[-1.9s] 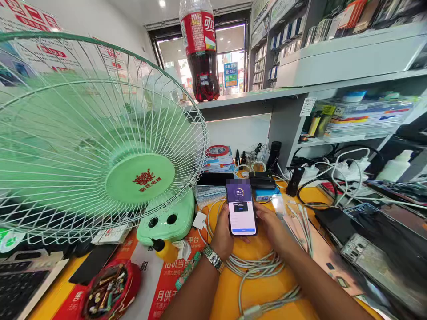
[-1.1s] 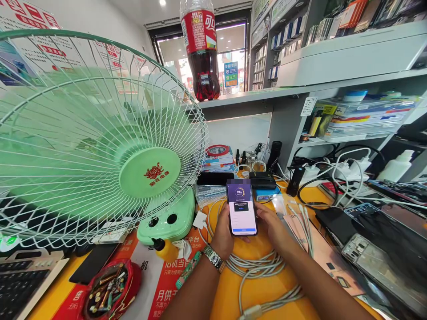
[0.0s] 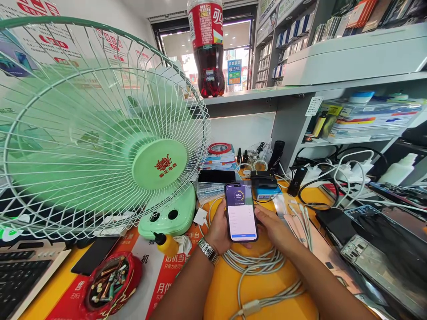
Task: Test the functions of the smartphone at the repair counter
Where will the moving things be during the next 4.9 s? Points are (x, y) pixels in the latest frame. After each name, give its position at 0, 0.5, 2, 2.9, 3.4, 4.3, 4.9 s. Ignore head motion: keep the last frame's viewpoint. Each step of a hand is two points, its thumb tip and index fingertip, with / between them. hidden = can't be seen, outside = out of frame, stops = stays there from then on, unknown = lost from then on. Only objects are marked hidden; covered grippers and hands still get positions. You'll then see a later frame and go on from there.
left hand: (227, 198)/(254, 207) (227, 198)/(256, 208) (230, 200)/(248, 200) (243, 211)/(244, 202) (232, 203)/(249, 203) (235, 205)/(257, 210) unknown

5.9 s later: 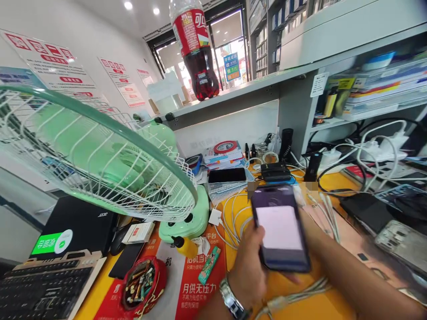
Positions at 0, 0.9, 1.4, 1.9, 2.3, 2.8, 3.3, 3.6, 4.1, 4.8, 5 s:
black smartphone with lit screen: (279, 228) (250, 209) (249, 209) (250, 211) (248, 213) (248, 217) (248, 216) (249, 216) (249, 215) (254, 214) (254, 214)
left hand: (261, 223)/(269, 216) (249, 214)/(247, 202) (243, 215)/(245, 201) (236, 206)/(251, 202) (235, 206)/(259, 204) (231, 205)/(261, 206) (230, 205)/(260, 206) (231, 205)/(261, 204) (231, 205)/(259, 204) (232, 203)/(238, 206) (233, 203)/(238, 207)
right hand: (280, 192)/(267, 209) (262, 208)/(259, 221) (262, 209)/(261, 221) (262, 209)/(262, 222) (261, 213)/(267, 230) (261, 216)/(273, 238) (261, 216)/(272, 236) (261, 215)/(269, 232) (262, 209)/(263, 224) (263, 204)/(259, 218) (262, 204)/(258, 218)

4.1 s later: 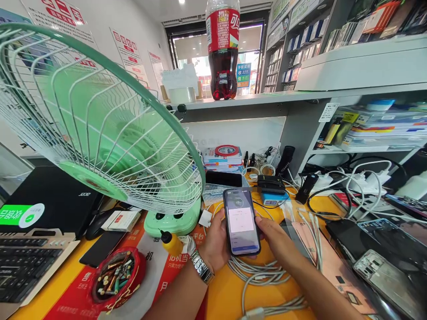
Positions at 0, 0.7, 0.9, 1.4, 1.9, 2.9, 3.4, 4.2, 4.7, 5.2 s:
black smartphone with lit screen: (242, 221) (246, 220) (246, 221) (246, 219) (244, 219) (246, 214) (242, 212) stops
left hand: (226, 208)/(252, 211) (228, 206)/(232, 210) (228, 206)/(231, 211) (226, 205)/(224, 208) (226, 205)/(225, 208) (235, 213)/(238, 199) (233, 211)/(236, 200) stops
right hand: (255, 217)/(253, 232) (257, 212)/(250, 226) (256, 212)/(249, 225) (259, 213)/(255, 228) (256, 215)/(252, 228) (260, 211)/(249, 213) (254, 217)/(245, 214) (245, 232)/(242, 211) (245, 233)/(242, 210) (251, 229)/(243, 213)

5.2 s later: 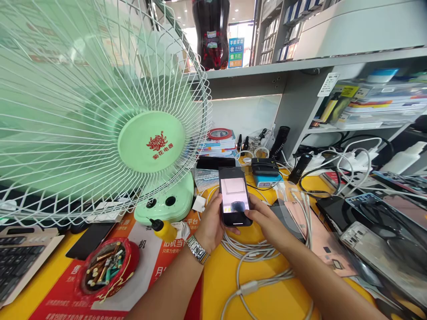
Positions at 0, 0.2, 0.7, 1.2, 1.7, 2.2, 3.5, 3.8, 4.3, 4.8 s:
right hand: (245, 211)/(237, 196) (248, 212)/(236, 197) (244, 218)/(234, 197) (249, 202)/(238, 200) (239, 220)/(236, 198) (243, 214)/(237, 200) (238, 219)/(238, 198) (237, 218)/(238, 200) (238, 218)/(237, 198) (246, 224)/(233, 195)

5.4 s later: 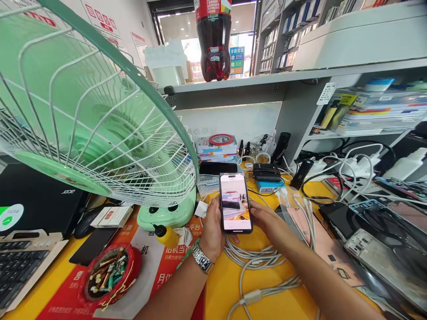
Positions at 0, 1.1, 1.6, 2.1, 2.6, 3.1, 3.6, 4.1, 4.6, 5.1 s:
left hand: (217, 197)/(234, 193) (219, 198)/(235, 195) (220, 199)/(233, 193) (220, 199)/(233, 193) (220, 199)/(233, 191) (220, 198)/(234, 192) (224, 201)/(234, 191) (227, 202)/(234, 191) stops
right hand: (250, 210)/(237, 204) (248, 212)/(237, 207) (249, 214)/(238, 209) (248, 213)/(237, 208) (248, 213)/(236, 206) (248, 213)/(235, 205) (244, 215)/(239, 207) (244, 213)/(241, 208) (245, 212)/(243, 209) (248, 209)/(244, 210)

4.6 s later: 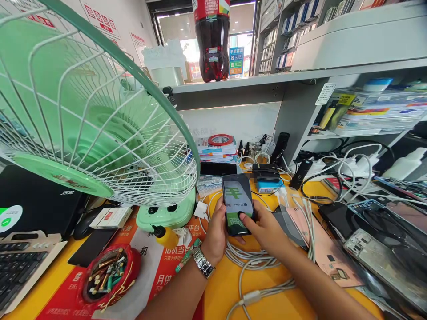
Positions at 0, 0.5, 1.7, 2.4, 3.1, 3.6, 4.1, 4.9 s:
black smartphone with lit screen: (238, 204) (239, 205) (248, 212) (242, 208) stops
left hand: (227, 204)/(234, 191) (227, 204)/(235, 191) (235, 210)/(242, 199) (226, 203)/(237, 194) stops
right hand: (244, 212)/(242, 210) (247, 209)/(244, 211) (255, 200)/(247, 199) (249, 214)/(242, 198) stops

